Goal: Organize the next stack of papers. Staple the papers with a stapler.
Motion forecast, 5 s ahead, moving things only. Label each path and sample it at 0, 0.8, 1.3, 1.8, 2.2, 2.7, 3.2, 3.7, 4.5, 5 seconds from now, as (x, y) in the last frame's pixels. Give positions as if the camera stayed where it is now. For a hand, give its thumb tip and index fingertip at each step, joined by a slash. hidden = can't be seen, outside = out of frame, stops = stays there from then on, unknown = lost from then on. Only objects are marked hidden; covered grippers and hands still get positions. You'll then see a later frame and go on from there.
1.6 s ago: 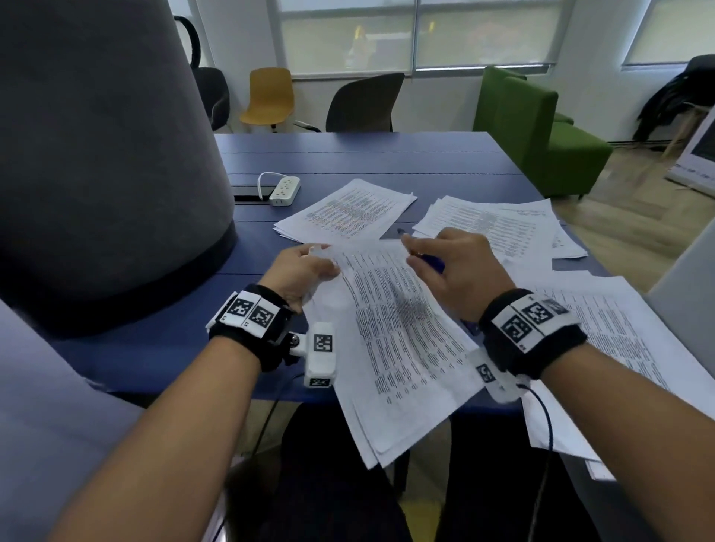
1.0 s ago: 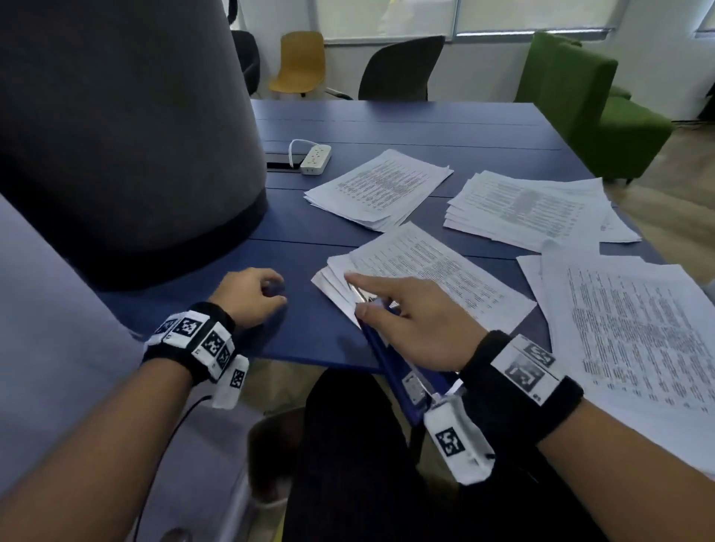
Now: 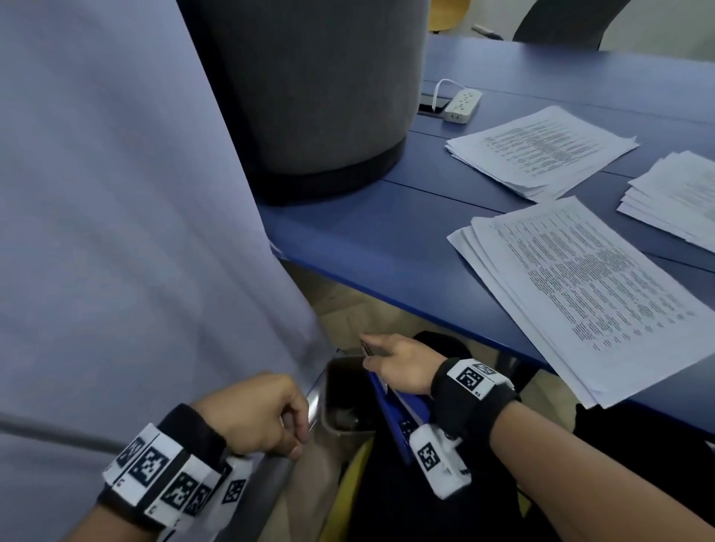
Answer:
blue stapler: (393, 411) outside outside hidden hidden hidden hidden hidden outside hidden
stack of printed papers: (581, 291) (569, 283) (611, 289) outside outside outside outside outside outside outside
left hand: (298, 452)/(302, 445) (516, 248)/(479, 194) (496, 217)/(509, 210) (619, 88)/outside (694, 83)/(634, 35) (643, 136)/(673, 97) (638, 103)/(645, 123) (574, 159)/(589, 165) (594, 167)/(585, 173) outside
right hand: (366, 356)/(362, 330) (703, 241)/(668, 286) outside outside outside outside outside outside outside outside

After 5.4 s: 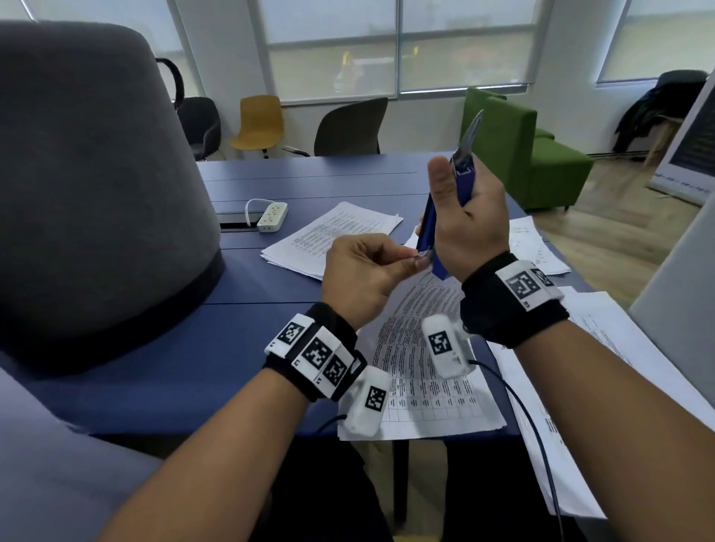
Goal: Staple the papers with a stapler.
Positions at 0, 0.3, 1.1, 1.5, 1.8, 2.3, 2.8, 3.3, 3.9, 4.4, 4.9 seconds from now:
blue stapler: (445, 210) (443, 217) outside (635, 246) (548, 321) (513, 295) (386, 280) (400, 358) (408, 403) (409, 398) (401, 409)
stack of printed papers: (413, 341) (421, 354) (499, 348) (583, 360) stops
stack of printed papers: (326, 235) (326, 235) (326, 235) (326, 235) (326, 235) (326, 235) (333, 238) (307, 297) (323, 301) (337, 297) (334, 341)
left hand: (425, 263)/(417, 259) (427, 262)/(419, 262) (415, 268)/(425, 254) (456, 331)/(477, 289) (471, 338)/(479, 328) (354, 292)/(352, 279) (343, 299)/(332, 279) (304, 364)/(285, 354) (302, 352)/(295, 331) (319, 330)/(283, 324) (268, 376)/(241, 333)
right hand: (431, 155)/(440, 187) (432, 158)/(442, 190) outside (546, 223)/(541, 256) (496, 306)/(509, 315) (475, 296)/(492, 305) (395, 301)/(401, 303) (399, 319)/(407, 321) (396, 338)/(398, 329) (398, 336)/(402, 332) (402, 347)/(405, 351)

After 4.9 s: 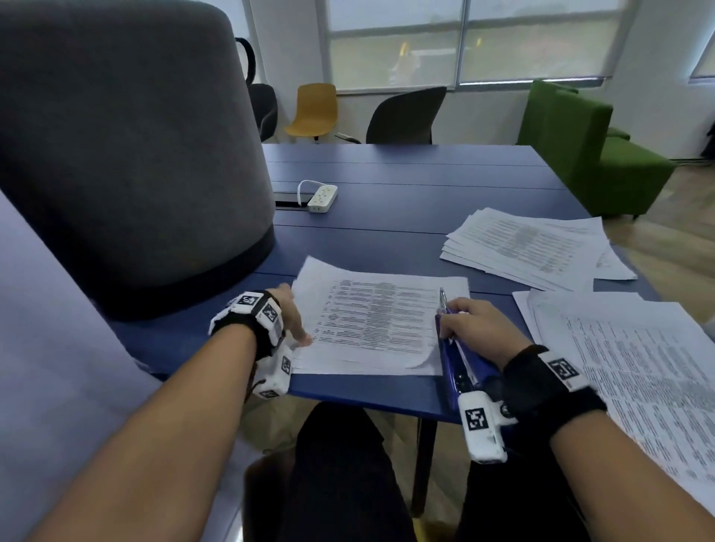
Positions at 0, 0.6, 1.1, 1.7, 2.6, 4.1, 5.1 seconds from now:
blue stapler: (457, 360) (487, 341) (458, 317) (442, 320) (441, 348) (434, 324) (444, 347)
stack of printed papers: (374, 318) (417, 279) (376, 295) (407, 350) (419, 363) (411, 368) (417, 366)
left hand: (309, 343)/(286, 301) (366, 263)/(373, 252) (331, 236)/(349, 192) (354, 281)/(336, 279) (389, 316)/(387, 285) (386, 314)/(381, 294) (387, 318)/(388, 295)
right hand: (444, 330)/(447, 334) (470, 311)/(464, 305) (434, 279)/(437, 250) (422, 292)/(428, 279) (419, 331)/(401, 310) (421, 287)/(414, 270) (418, 319)/(404, 301)

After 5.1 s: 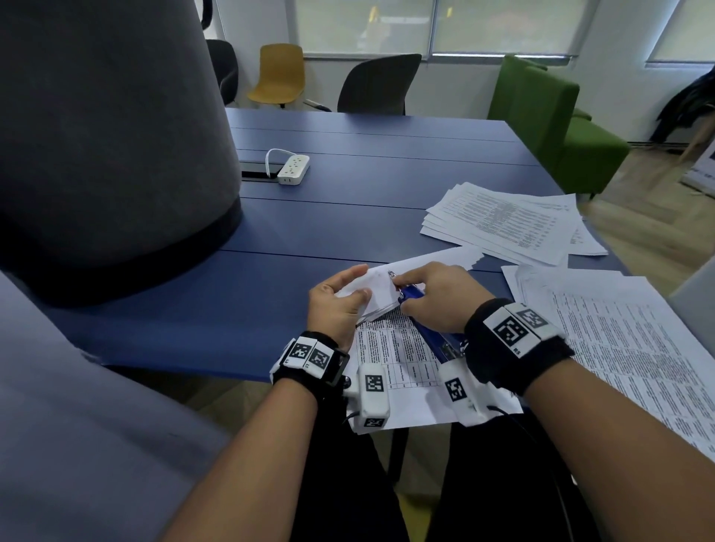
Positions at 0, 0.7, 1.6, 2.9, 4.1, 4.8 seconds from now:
blue stapler: (430, 326) (404, 297) (455, 312) (415, 341) (403, 322) (404, 331)
stack of printed papers: (402, 346) (400, 352) (404, 346) (421, 376) (405, 361) (413, 367)
left hand: (369, 297)/(370, 273) (374, 293)/(372, 269) (374, 285)/(377, 272) (366, 302)/(371, 289) (366, 279)/(367, 281) (367, 286)/(364, 283)
right hand: (404, 298)/(388, 279) (398, 299)/(403, 292) (432, 283)/(431, 266) (399, 304)/(385, 285) (379, 289)/(393, 288) (373, 291)/(367, 278)

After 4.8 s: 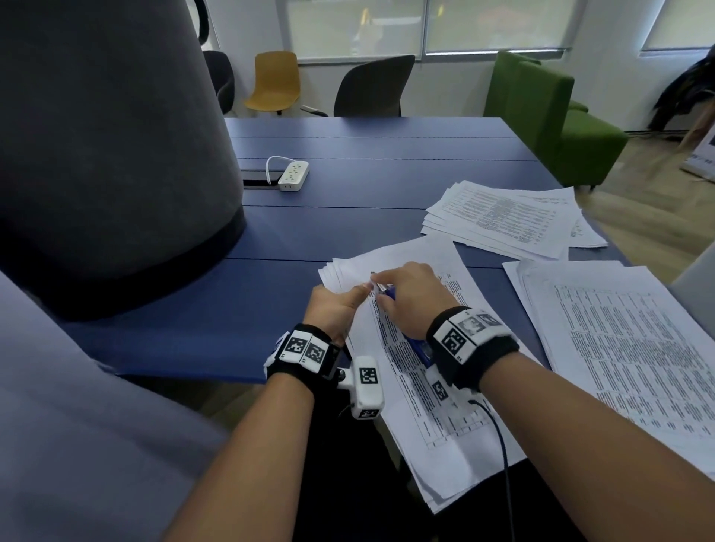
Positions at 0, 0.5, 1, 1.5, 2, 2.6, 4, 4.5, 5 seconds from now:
blue stapler: (409, 330) (410, 330) (417, 324) (424, 320) (356, 355) (217, 487) (413, 346) (596, 323) (710, 315)
stack of printed papers: (419, 363) (415, 369) (420, 369) (402, 346) (348, 305) (348, 305) (363, 299) (402, 307) (409, 238)
left hand: (371, 287)/(368, 284) (369, 289)/(367, 289) (371, 289)/(366, 291) (338, 278)/(337, 277) (271, 322)/(259, 305) (152, 416)/(162, 405) (314, 279)/(264, 258) (305, 271)/(291, 228) (317, 178)/(303, 146)
right hand: (377, 291)/(371, 279) (379, 292)/(374, 282) (384, 280)/(388, 282) (390, 280)/(395, 283) (341, 297)/(339, 300) (215, 428)/(212, 435) (395, 302)/(393, 297) (568, 300)/(566, 302) (457, 236)/(477, 187)

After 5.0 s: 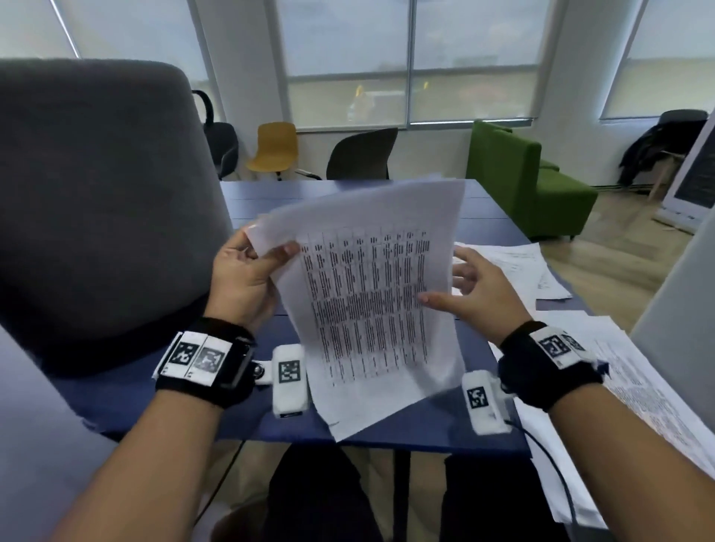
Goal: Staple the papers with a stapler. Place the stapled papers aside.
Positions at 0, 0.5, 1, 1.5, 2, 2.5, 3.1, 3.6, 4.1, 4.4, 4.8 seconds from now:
blue stapler: (599, 368) (599, 368) (599, 368) (599, 368) (540, 360) (475, 276) (345, 259) (342, 255) (511, 326) (569, 365) (679, 322)
stack of printed papers: (369, 302) (393, 257) (391, 287) (405, 322) (403, 389) (402, 387) (402, 388) (400, 396) (397, 365) (439, 315) (537, 369)
left hand: (295, 249)/(285, 223) (325, 238)/(314, 210) (330, 263)/(321, 254) (341, 305)/(344, 298) (353, 367)/(363, 345) (351, 367)/(358, 344) (348, 366)/(349, 350) (348, 368)/(353, 353) (346, 352)/(353, 334) (393, 308)/(392, 293) (478, 352)/(487, 334)
right hand: (417, 296)/(437, 253) (443, 246)/(449, 226) (435, 261)/(430, 265) (441, 302)/(445, 293) (529, 357)/(550, 351) (463, 269)/(474, 266) (359, 220)/(361, 234) (358, 216)/(360, 231) (508, 278)/(507, 299) (568, 326)/(567, 346) (665, 288)/(669, 302)

